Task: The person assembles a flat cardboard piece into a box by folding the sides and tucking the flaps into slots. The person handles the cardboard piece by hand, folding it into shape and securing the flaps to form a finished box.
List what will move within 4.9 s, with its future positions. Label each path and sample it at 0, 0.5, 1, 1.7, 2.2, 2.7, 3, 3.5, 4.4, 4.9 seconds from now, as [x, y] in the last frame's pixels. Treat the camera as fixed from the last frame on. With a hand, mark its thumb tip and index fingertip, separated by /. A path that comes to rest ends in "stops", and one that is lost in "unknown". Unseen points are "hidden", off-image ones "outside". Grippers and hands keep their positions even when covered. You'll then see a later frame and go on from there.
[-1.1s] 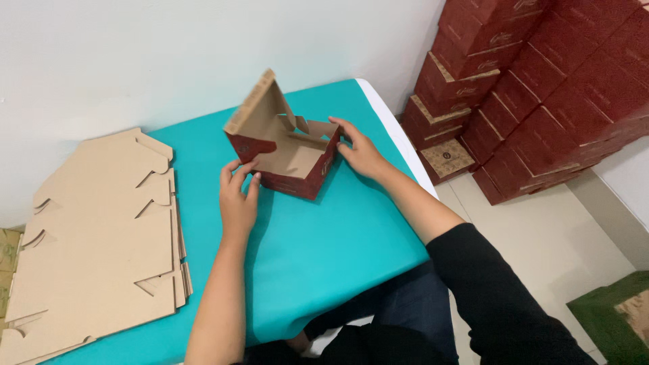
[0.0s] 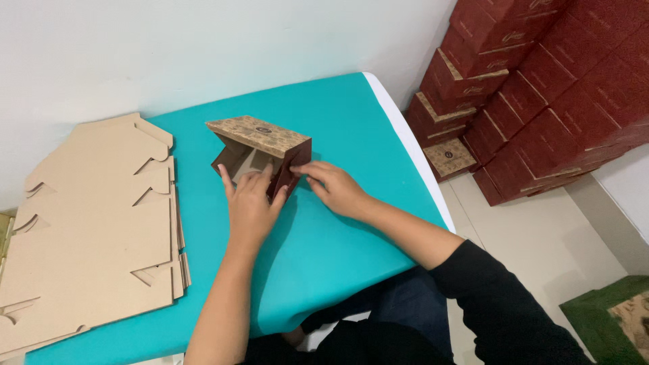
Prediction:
red and tan cardboard box with hinged lid: [262, 157] [248, 152] [252, 150] [254, 146] [263, 144] [266, 144] [269, 143] [278, 137] stops
left hand: [286, 187]/[272, 168] [272, 186]/[275, 177] [266, 187]/[269, 169] [277, 171]/[278, 147] [274, 197]/[266, 158] [277, 184]/[279, 165] [279, 186]/[282, 172] [280, 185]/[279, 178] [285, 183]/[284, 175] [285, 181]/[286, 173]
right hand: [307, 180]/[294, 170] [305, 166]/[293, 151] [295, 176]/[295, 175] [295, 175]/[293, 170] [294, 171]/[293, 167] [295, 169]/[295, 158] [295, 170]/[293, 163] [299, 169]/[295, 160] [296, 170]/[291, 169] [300, 171]/[296, 166]

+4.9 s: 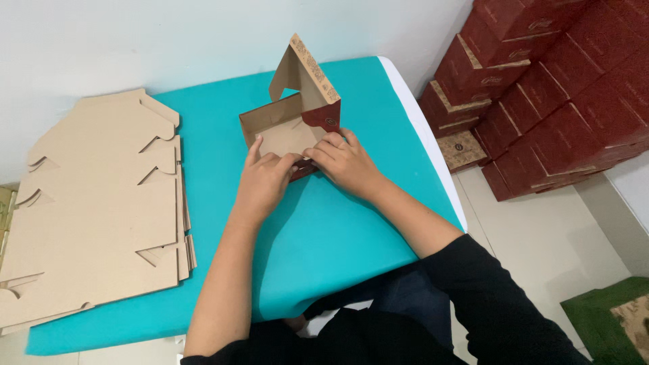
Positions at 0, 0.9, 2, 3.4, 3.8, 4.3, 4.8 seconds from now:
red and tan cardboard box with hinged lid: [292, 122] [302, 118] [300, 118] [302, 115] [289, 126] [306, 128] [295, 141]
left hand: [295, 167]/[297, 158] [299, 168]/[292, 156] [281, 168]/[278, 161] [297, 170]/[292, 160] [231, 138]/[228, 123] [272, 155]/[266, 143] [257, 145]/[242, 114]
right hand: [312, 158]/[308, 152] [315, 155]/[306, 151] [310, 157]/[306, 156] [310, 155]/[303, 154] [319, 152]/[313, 156] [329, 110]/[346, 108] [326, 119]/[333, 91]

